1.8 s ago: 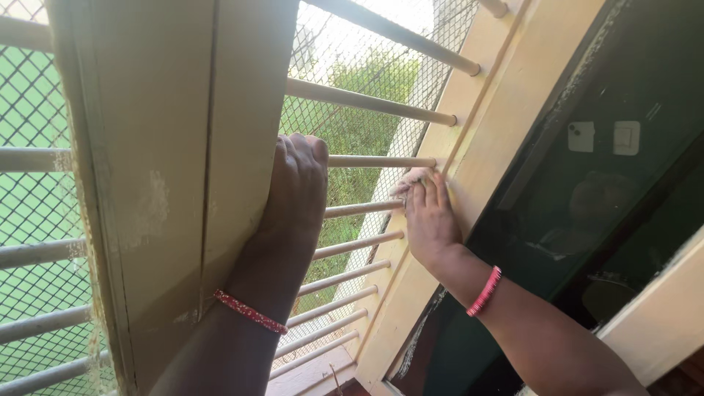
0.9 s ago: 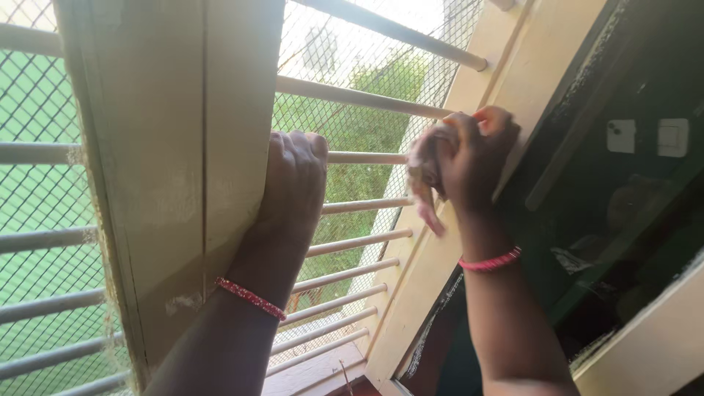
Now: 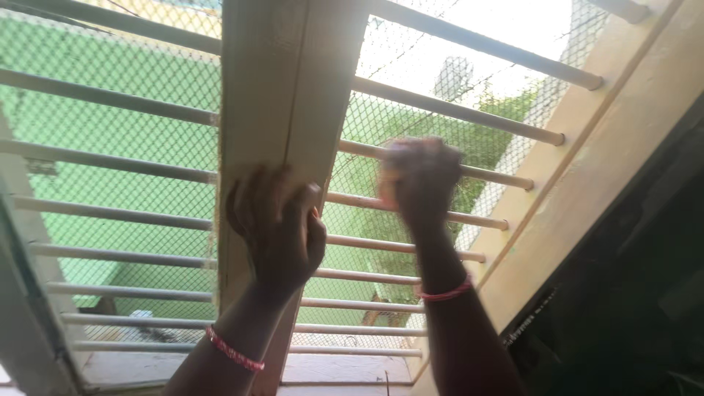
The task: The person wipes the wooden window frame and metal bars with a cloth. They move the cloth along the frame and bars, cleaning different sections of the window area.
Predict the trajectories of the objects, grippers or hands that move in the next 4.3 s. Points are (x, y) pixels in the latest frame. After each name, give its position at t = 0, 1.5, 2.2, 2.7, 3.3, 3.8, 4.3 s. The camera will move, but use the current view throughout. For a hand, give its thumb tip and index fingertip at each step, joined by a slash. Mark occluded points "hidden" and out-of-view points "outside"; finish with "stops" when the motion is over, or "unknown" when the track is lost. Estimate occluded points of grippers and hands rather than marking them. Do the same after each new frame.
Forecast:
small pinkish-white cloth: (405, 165) (342, 128) (344, 180) (414, 209) (428, 210) (469, 193) (479, 203)
left hand: (319, 210)/(318, 187) (331, 193)/(323, 162) (342, 209)/(322, 165) (346, 215)/(351, 198) (368, 193)/(351, 195) (360, 189)/(345, 191) (356, 182)/(341, 188)
right hand: (395, 152)/(398, 143) (331, 134)/(333, 116) (325, 190)/(328, 175) (383, 226)/(387, 196) (399, 238)/(415, 186) (466, 206)/(460, 189) (457, 235)/(468, 203)

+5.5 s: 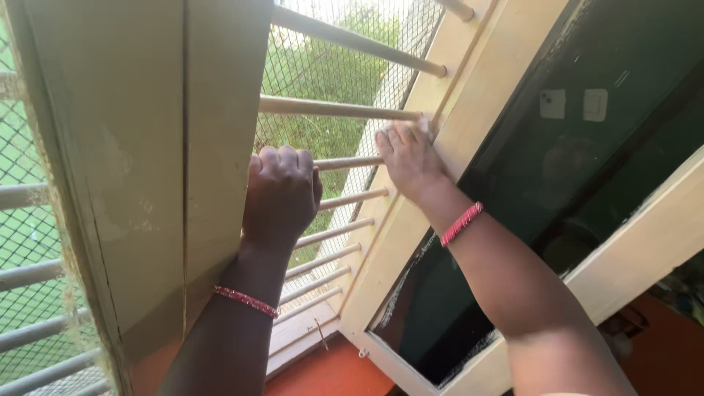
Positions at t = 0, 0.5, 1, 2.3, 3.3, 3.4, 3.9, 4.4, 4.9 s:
small pinkish-white cloth: (418, 128) (431, 116) (401, 169) (385, 164) (288, 197) (285, 217) (281, 216) (323, 176) (291, 169)
left hand: (313, 165)/(295, 172) (316, 162)/(299, 170) (317, 164)/(299, 172) (309, 166)/(293, 174) (274, 216)/(258, 187) (248, 210)/(221, 177) (268, 214)/(249, 178) (290, 213)/(256, 178) (281, 211)/(253, 180)
right hand: (388, 157)/(383, 132) (419, 143)/(425, 120) (391, 193)/(391, 169) (385, 158)/(370, 156) (276, 245)/(272, 211) (277, 243)/(265, 214) (276, 244)/(281, 238) (307, 195)/(311, 170) (288, 181)/(284, 164)

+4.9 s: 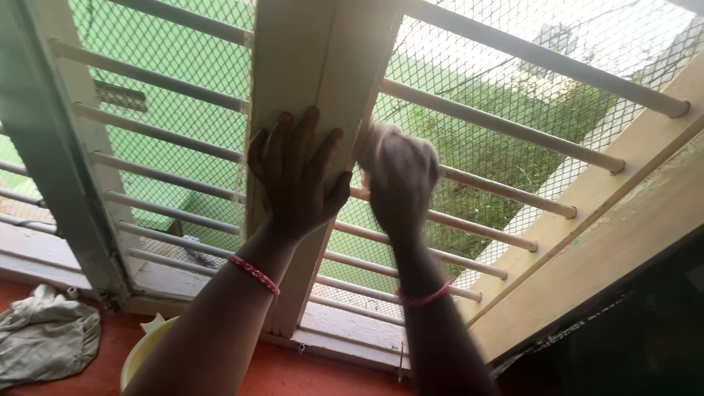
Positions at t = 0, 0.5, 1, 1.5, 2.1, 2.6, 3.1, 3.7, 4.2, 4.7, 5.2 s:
small pinkish-white cloth: (385, 145) (365, 169) (385, 190) (418, 184) (362, 192) (400, 215) (373, 201) (413, 225) (370, 171) (389, 180) (501, 223)
left hand: (345, 167)/(335, 129) (349, 167)/(342, 129) (343, 169)/(342, 138) (328, 196)/(334, 165) (336, 207)/(337, 192) (367, 264)/(384, 239) (366, 255)/(365, 223) (359, 253)/(360, 252) (357, 250)/(358, 247) (350, 248)/(350, 247) (387, 249)/(391, 238)
right hand: (377, 155)/(381, 138) (361, 184)/(364, 169) (348, 217)/(355, 193) (412, 185)/(416, 171) (337, 212)/(354, 185) (390, 219)/(397, 210) (335, 242)/(350, 204) (400, 231)/(400, 227) (361, 187)/(371, 169) (347, 164)/(351, 170) (472, 234)/(500, 213)

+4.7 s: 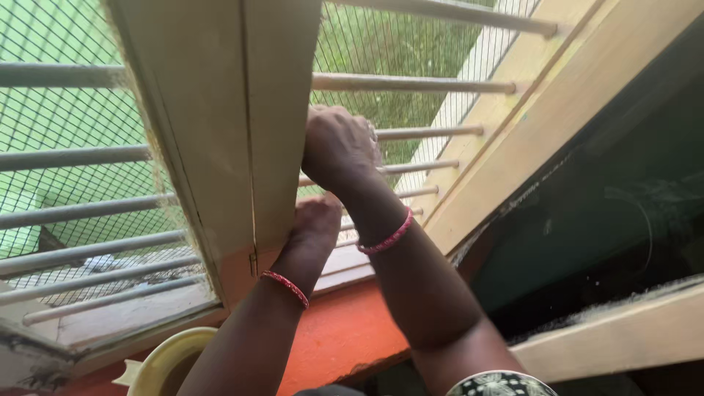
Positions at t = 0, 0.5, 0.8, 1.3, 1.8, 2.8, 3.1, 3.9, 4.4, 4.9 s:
small pinkish-white cloth: (357, 132) (470, 134) (457, 170) (557, 99) (520, 135) (497, 149) (515, 134) (472, 158) (497, 150) (488, 178)
left hand: (327, 209)/(326, 209) (378, 204)/(376, 191) (462, 167)/(444, 163) (550, 132)/(553, 97) (518, 167)/(529, 138) (498, 161)/(498, 131) (512, 175)/(535, 119) (516, 191)/(482, 155) (531, 181)/(516, 140) (498, 181)/(495, 177)
right hand: (304, 129)/(310, 134) (444, 153)/(469, 125) (455, 180)/(455, 166) (455, 210)/(455, 190) (417, 219)/(413, 195) (412, 216)/(411, 192) (407, 212)/(406, 199) (412, 210)/(409, 195) (410, 205)/(405, 189) (414, 198)/(408, 184)

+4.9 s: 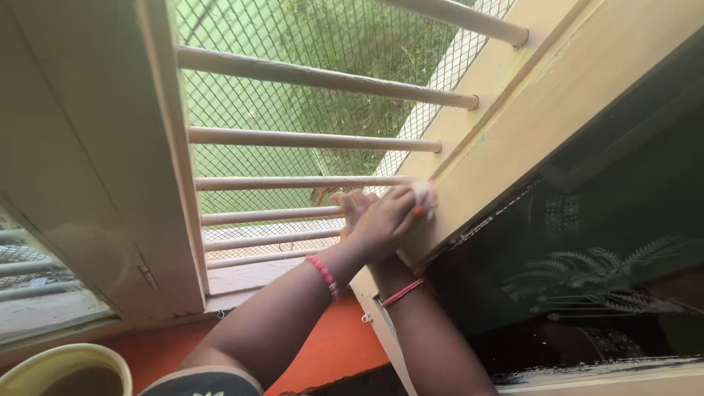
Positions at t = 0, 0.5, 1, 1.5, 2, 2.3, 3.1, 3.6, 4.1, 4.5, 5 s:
small pinkish-white cloth: (420, 199) (347, 229) (367, 223) (244, 196) (168, 179) (64, 240) (159, 193) (139, 202) (138, 220) (157, 227) (179, 168)
left hand: (430, 204)/(431, 197) (327, 206)/(331, 187) (212, 275)/(215, 276) outside outside outside (57, 191)/(5, 109) (62, 192)/(17, 111) (45, 231)/(37, 142) (46, 210)/(33, 140) (26, 200)/(25, 137)
right hand: (345, 212)/(339, 194) (375, 247)/(355, 231) (415, 210)/(384, 184) (252, 194)/(259, 172) (155, 189)/(164, 167) (20, 269)/(34, 236) (141, 242)/(134, 193) (106, 245)/(119, 193) (117, 255)/(116, 186) (136, 213)/(133, 166) (171, 208)/(170, 170)

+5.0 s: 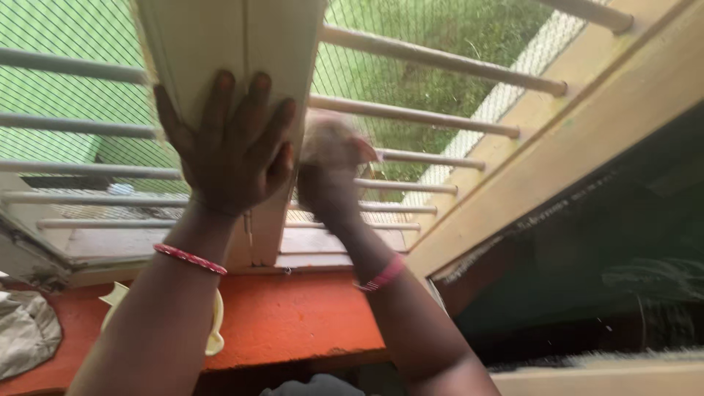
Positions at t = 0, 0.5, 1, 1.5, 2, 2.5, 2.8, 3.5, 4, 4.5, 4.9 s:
small pinkish-white cloth: (333, 134) (405, 162) (451, 164) (513, 126) (441, 219) (497, 189) (471, 184) (476, 156) (505, 156) (441, 183) (455, 182)
left hand: (282, 142)/(289, 102) (311, 178)/(321, 147) (397, 210)/(398, 180) (541, 139)/(548, 133) (461, 230)/(450, 226) (504, 217)/(513, 184) (494, 198)/(485, 192) (509, 164)/(500, 164) (509, 184)/(539, 149) (443, 220)/(456, 188) (456, 210)/(469, 178)
right hand: (321, 163)/(329, 135) (394, 165)/(393, 152) (437, 185)/(449, 148) (585, 192)/(608, 168) (571, 184)/(573, 161) (573, 197)/(575, 175) (573, 198)/(574, 176) (568, 199)/(565, 177) (575, 199)/(577, 178) (572, 196)/(572, 173) (565, 198)/(563, 176)

